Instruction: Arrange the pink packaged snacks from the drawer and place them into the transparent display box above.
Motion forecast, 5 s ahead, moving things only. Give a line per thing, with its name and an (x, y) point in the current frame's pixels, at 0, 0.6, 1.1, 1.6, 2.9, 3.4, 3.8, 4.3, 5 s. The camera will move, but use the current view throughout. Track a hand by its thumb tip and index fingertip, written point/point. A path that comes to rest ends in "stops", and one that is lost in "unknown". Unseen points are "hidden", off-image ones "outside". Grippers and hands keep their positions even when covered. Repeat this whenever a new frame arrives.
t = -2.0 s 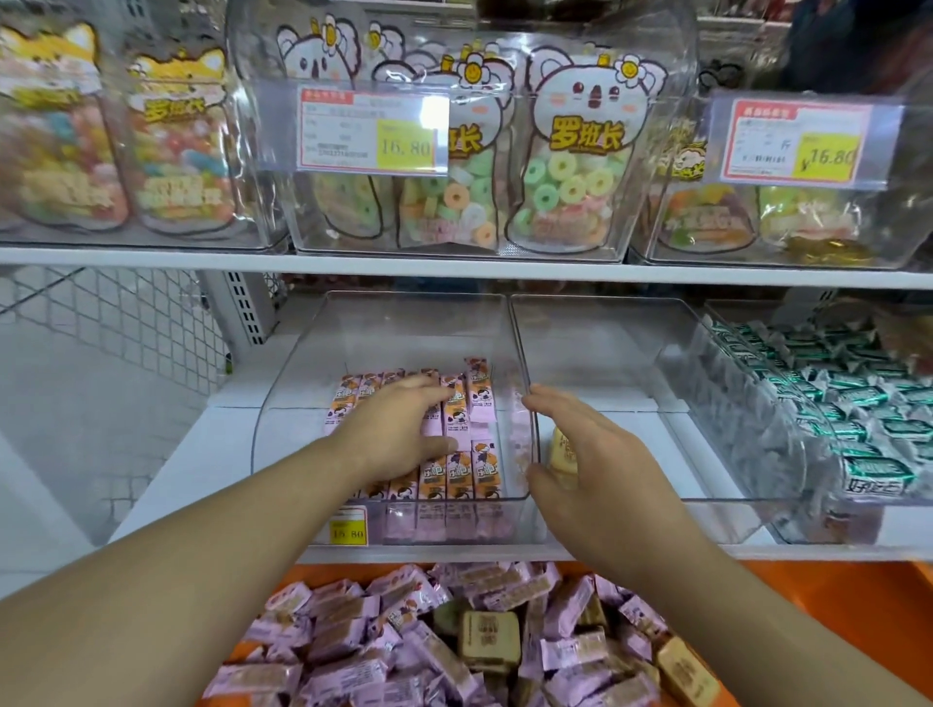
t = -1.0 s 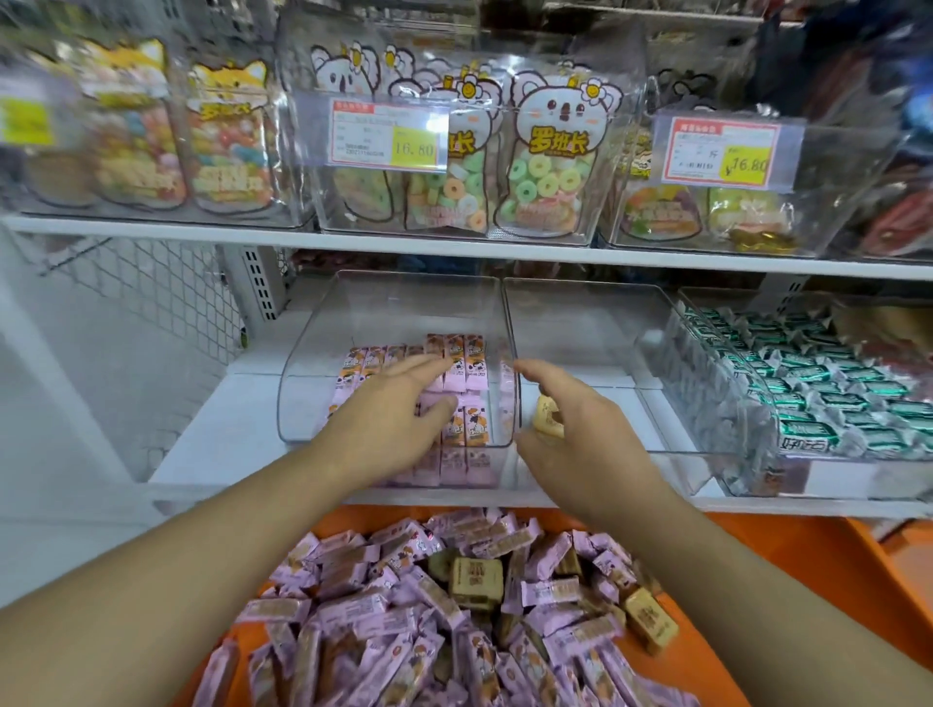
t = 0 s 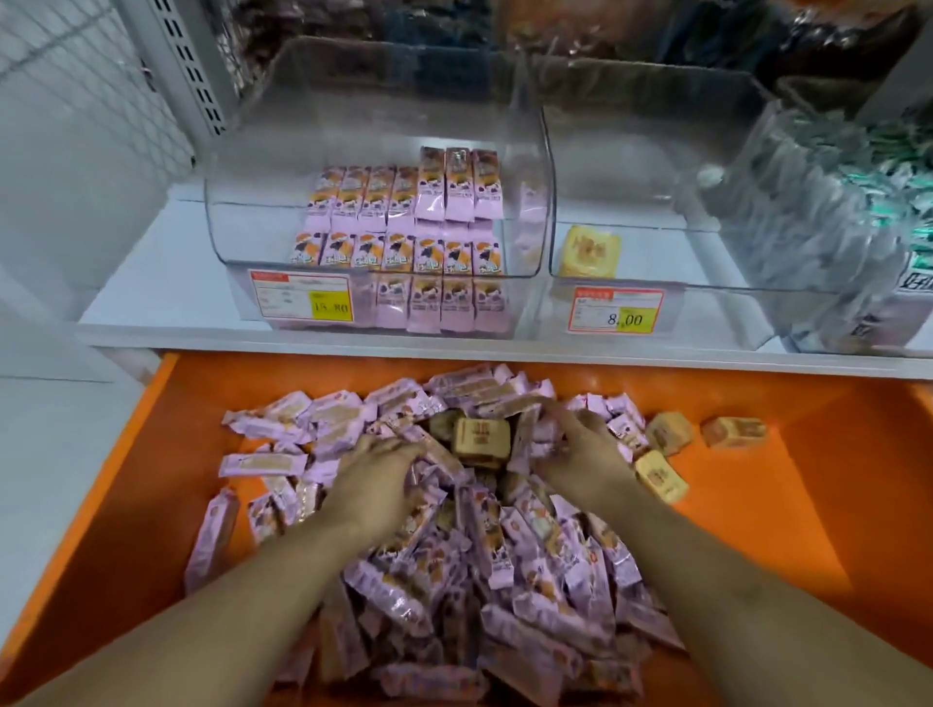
pink snack packet: hidden (442, 442) (496, 491) (448, 403) (384, 311) (341, 166) (364, 187) (348, 183) (367, 182)
pink snack packet: (544, 434) (556, 436) (635, 491) (598, 351) (444, 306) (383, 179) (393, 190) hidden hidden
left hand: (421, 486)/(428, 445) (443, 442)/(443, 439) (512, 386)/(515, 391) (451, 302)/(428, 284) (444, 351)/(392, 247) (270, 160)/(204, 44) (266, 194)/(184, 68) (267, 195)/(192, 68) (266, 197)/(198, 76)
right hand: (536, 463)/(538, 398) (554, 441)/(560, 421) (639, 373)/(731, 507) (627, 241)/(618, 293) (449, 294)/(483, 277) (346, 105)/(357, 82) (354, 137)/(363, 113) (337, 215)/(317, 144) (366, 197)/(347, 138)

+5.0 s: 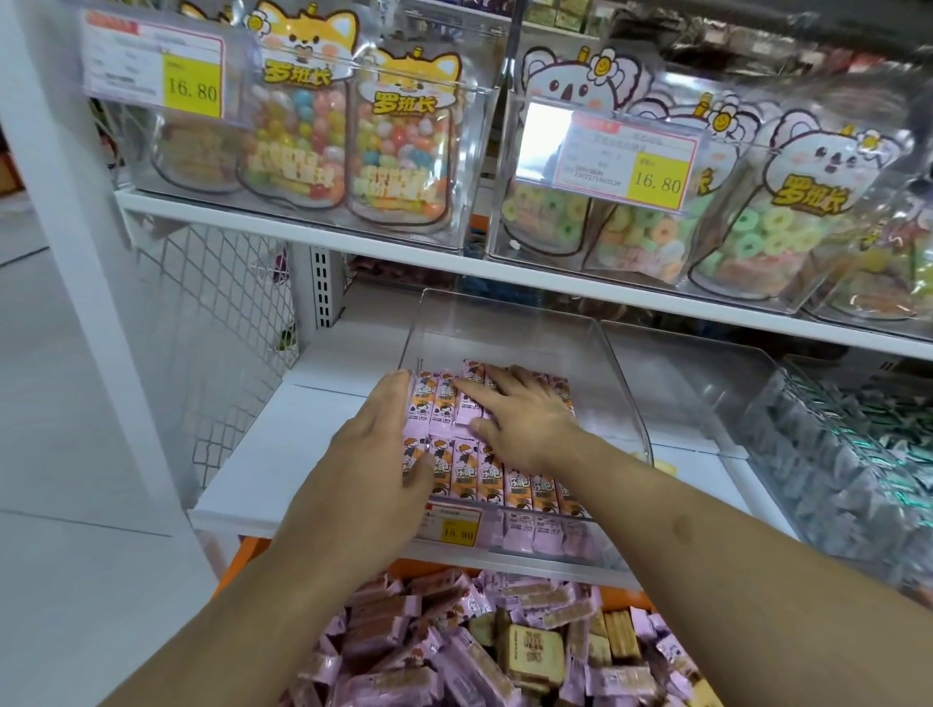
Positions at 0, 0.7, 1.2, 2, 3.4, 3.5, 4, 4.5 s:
pink snack packet: hidden hidden outside outside (505, 470) (483, 411) (424, 404) (421, 409)
pink snack packet: hidden hidden outside outside (539, 480) (516, 421) (449, 407) (449, 404)
left hand: (431, 443)/(406, 357) (492, 572)/(468, 453) outside outside (560, 513)/(486, 410) (438, 440)/(400, 355) (402, 462)/(399, 365) (400, 461)/(403, 367)
right hand: (469, 415)/(458, 367) (549, 618)/(523, 510) outside/(526, 704) outside (537, 456)/(548, 404) (509, 387)/(519, 347) (438, 377)/(438, 335) (417, 438)/(434, 374)

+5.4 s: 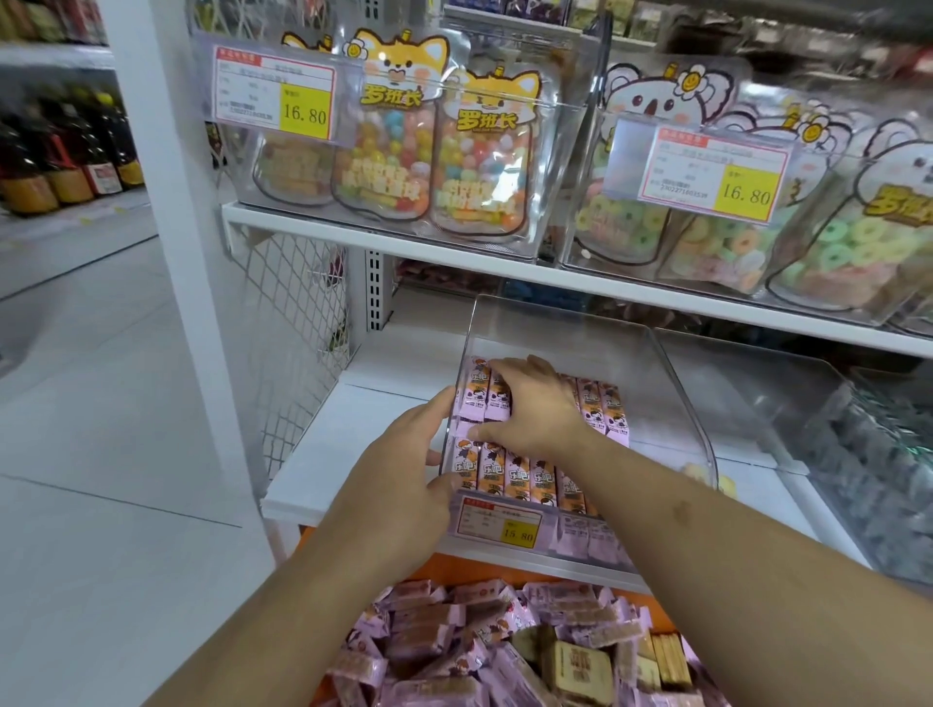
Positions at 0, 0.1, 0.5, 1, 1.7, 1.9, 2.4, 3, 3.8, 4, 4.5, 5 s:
pink snack packet: hidden hidden hidden hidden outside outside outside (712, 684) (703, 607) (692, 608) (556, 411) (463, 445)
pink snack packet: hidden hidden hidden hidden outside (655, 706) (665, 701) outside (753, 635) (743, 635) (589, 428) (492, 455)
left hand: (459, 464)/(472, 371) (460, 465)/(469, 370) (459, 465)/(472, 372) (504, 538)/(489, 437) outside outside outside outside/(738, 598) outside/(719, 619) outside/(703, 608) (485, 472)/(470, 400) (462, 474)/(472, 394)
right hand: (466, 429)/(491, 358) (466, 427)/(490, 353) (465, 422)/(490, 356) (583, 504)/(588, 423) outside/(671, 677) outside/(652, 679) outside/(694, 695) outside (787, 658)/(761, 608) (770, 630)/(732, 594) (599, 387)/(598, 386) (480, 427)/(492, 402)

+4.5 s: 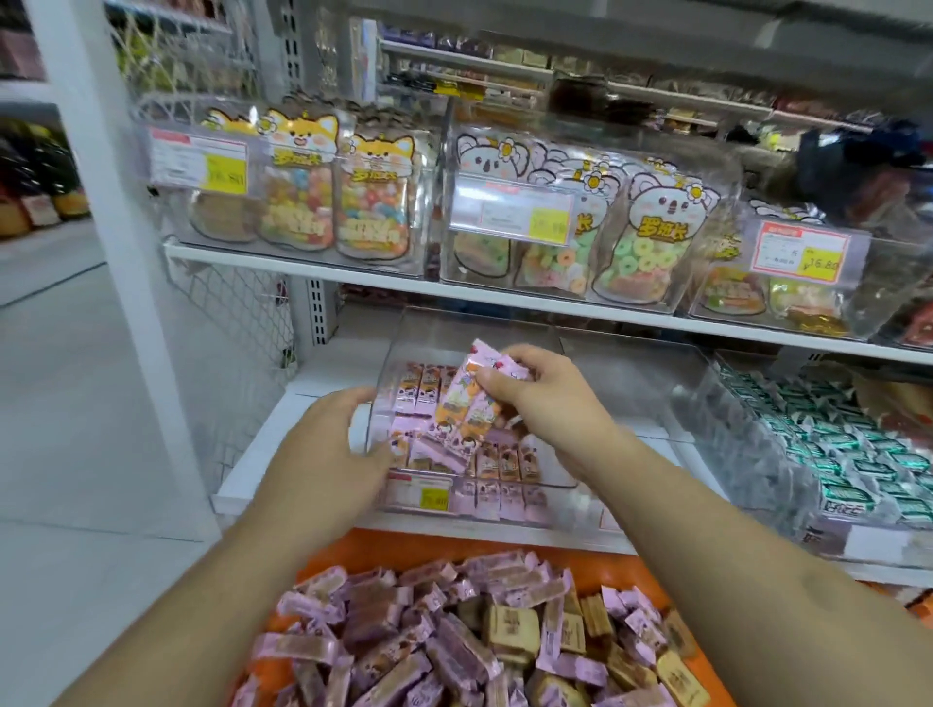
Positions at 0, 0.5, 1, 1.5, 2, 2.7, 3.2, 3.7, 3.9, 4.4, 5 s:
pink snack packet: (456, 396) (393, 436) stops
pink snack packet: (484, 408) (419, 442) stops
pink snack packet: hidden hidden hidden hidden hidden (475, 660) (471, 638) (578, 595) (579, 604) (566, 546) (564, 553)
pink snack packet: hidden hidden hidden hidden (600, 684) (571, 666) (588, 632) (641, 611) (625, 594) (594, 572) (583, 599)
left hand: (392, 444)/(381, 390) (378, 451)/(385, 387) (384, 457)/(392, 391) (426, 493)/(396, 415) (521, 698)/(516, 620) (472, 694)/(483, 634) (486, 678)/(487, 646) (597, 665)/(574, 564) (585, 628)/(589, 567) (598, 571)/(573, 517) (588, 590)/(543, 533)
right hand: (484, 374)/(486, 373) (404, 418)/(416, 397) (398, 464)/(406, 418) (489, 514)/(498, 467) outside/(611, 672) (572, 688)/(565, 639) (579, 633)/(582, 613) (667, 572)/(654, 581) (646, 547)/(630, 557) (616, 531)/(613, 506) (614, 588)/(614, 552)

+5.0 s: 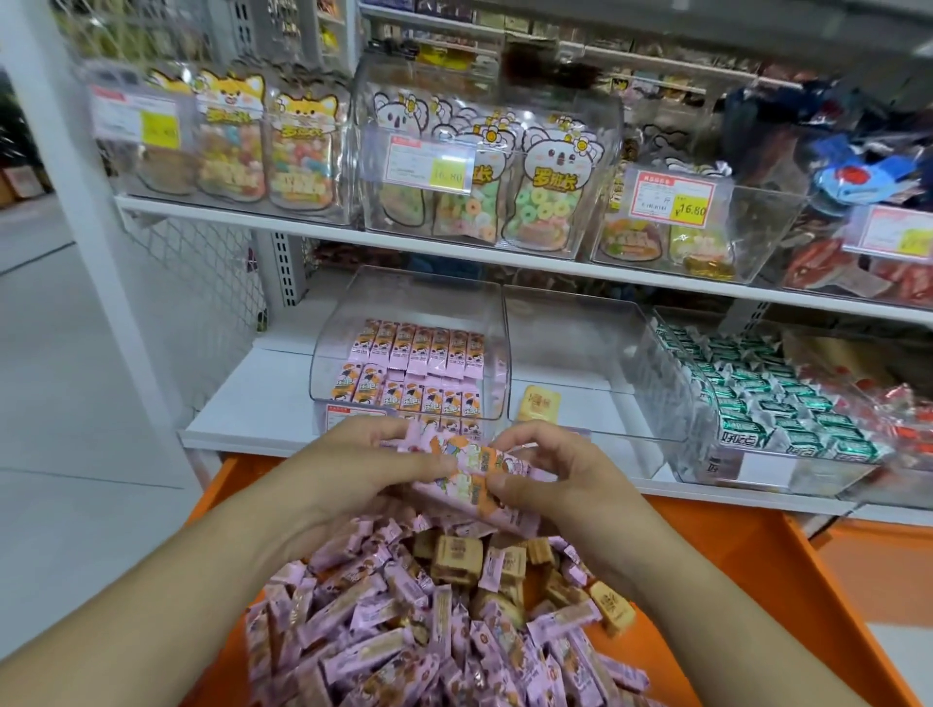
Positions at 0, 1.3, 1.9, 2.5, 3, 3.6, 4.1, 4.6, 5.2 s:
pink snack packet: (455, 455) (403, 423) (393, 366) (385, 388) stops
pink snack packet: (469, 491) (438, 429) (421, 374) (411, 391) stops
pink snack packet: hidden hidden hidden hidden hidden hidden (417, 588) (415, 588) (462, 509)
pink snack packet: hidden hidden hidden hidden hidden hidden (489, 524) (489, 537) (532, 543)
left hand: (461, 475)/(446, 444) (424, 430)/(427, 411) (345, 403)/(328, 320) (348, 409)/(340, 340) (356, 399)/(333, 329) (457, 581)/(440, 510) (402, 602)/(429, 555) (421, 605)/(423, 578) (458, 487)/(478, 511)
right hand: (491, 479)/(497, 454) (416, 401)/(441, 364) (403, 353)/(406, 328) (388, 397)/(398, 365) (388, 390)/(402, 347) (507, 566)/(514, 523) (503, 554)/(502, 511) (506, 547)/(514, 535) (564, 548)/(546, 519)

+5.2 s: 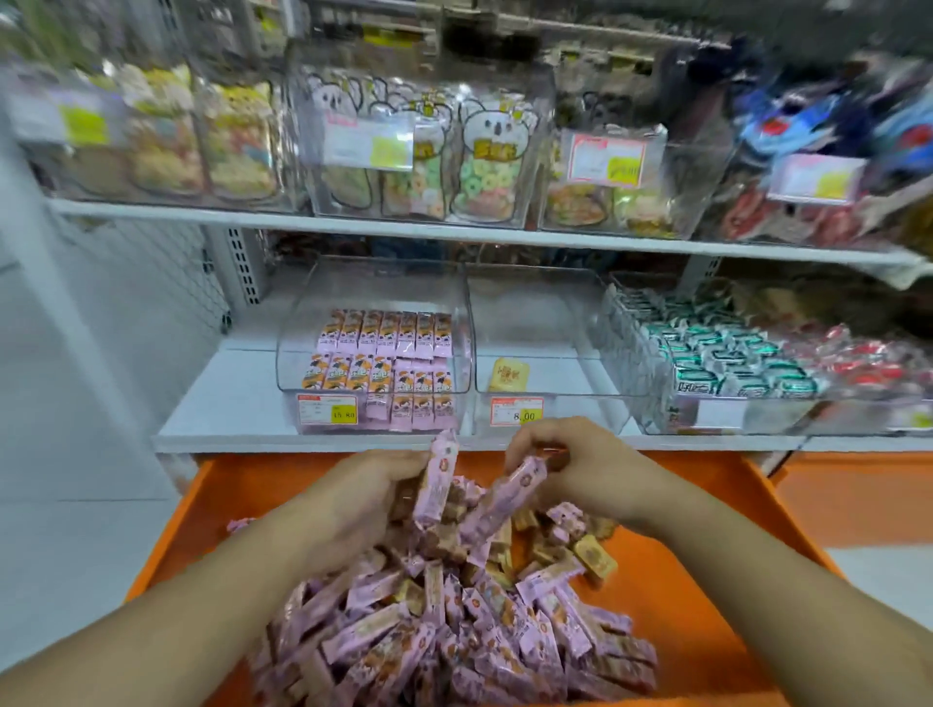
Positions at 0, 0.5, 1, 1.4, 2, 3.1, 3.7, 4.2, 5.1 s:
pink snack packet: (436, 478) (439, 455) (443, 443) (440, 416) (404, 361) (405, 380) hidden hidden (400, 383)
pink snack packet: (503, 500) (485, 456) (473, 439) (462, 417) (426, 346) (425, 368) (434, 376) stops
left hand: (430, 458)/(452, 478) (450, 454)/(443, 428) (459, 440)/(450, 426) (453, 417)/(440, 407) (426, 356)/(417, 312) (414, 364)/(408, 330) (432, 372)/(438, 384) (436, 385)/(441, 373) (411, 587)/(399, 548)
right hand: (533, 502)/(514, 476) (509, 458)/(496, 426) (502, 439)/(486, 409) (467, 401)/(473, 366) (427, 332)/(425, 318) (405, 353)/(408, 327) (445, 324)/(438, 313) (459, 332)/(450, 306) (494, 546)/(482, 506)

